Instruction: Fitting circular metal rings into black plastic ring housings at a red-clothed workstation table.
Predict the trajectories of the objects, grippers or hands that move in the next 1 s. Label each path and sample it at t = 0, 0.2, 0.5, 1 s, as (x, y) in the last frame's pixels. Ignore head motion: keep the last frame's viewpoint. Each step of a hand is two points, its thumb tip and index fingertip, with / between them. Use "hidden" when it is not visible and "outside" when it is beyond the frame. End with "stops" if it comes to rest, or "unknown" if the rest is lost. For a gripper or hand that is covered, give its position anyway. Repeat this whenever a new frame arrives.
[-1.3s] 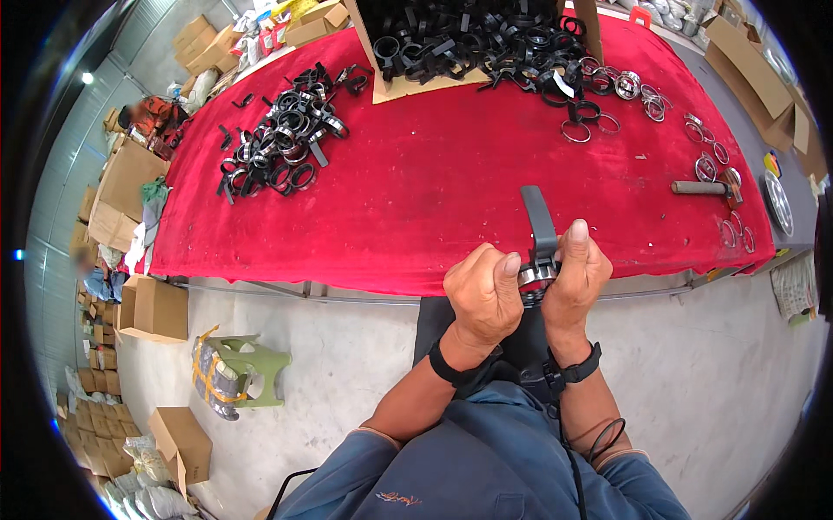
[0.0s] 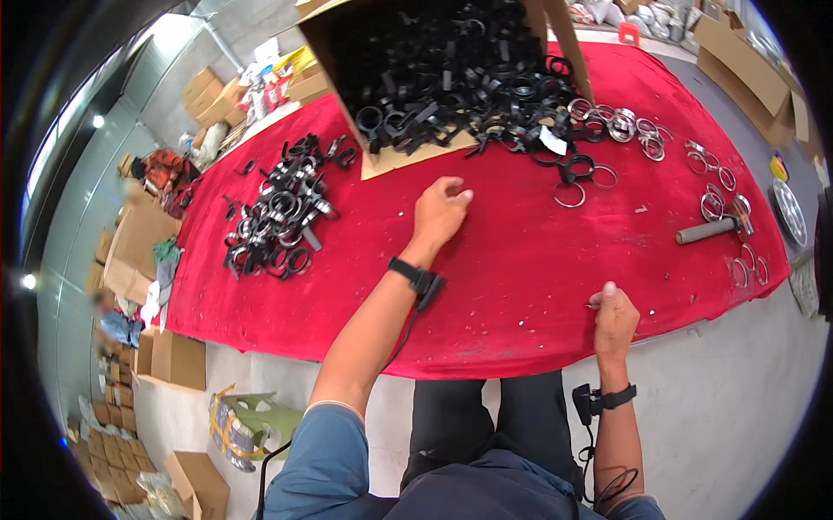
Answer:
black plastic ring housing: (577, 166) (577, 166) (567, 173) (476, 274)
left hand: (467, 193)/(457, 182) (556, 174)/(552, 147) (554, 184)/(554, 181) (447, 305)/(444, 293)
right hand: (610, 283)/(597, 302) (600, 289)/(599, 309) (598, 288)/(598, 310) (562, 221)/(566, 184)

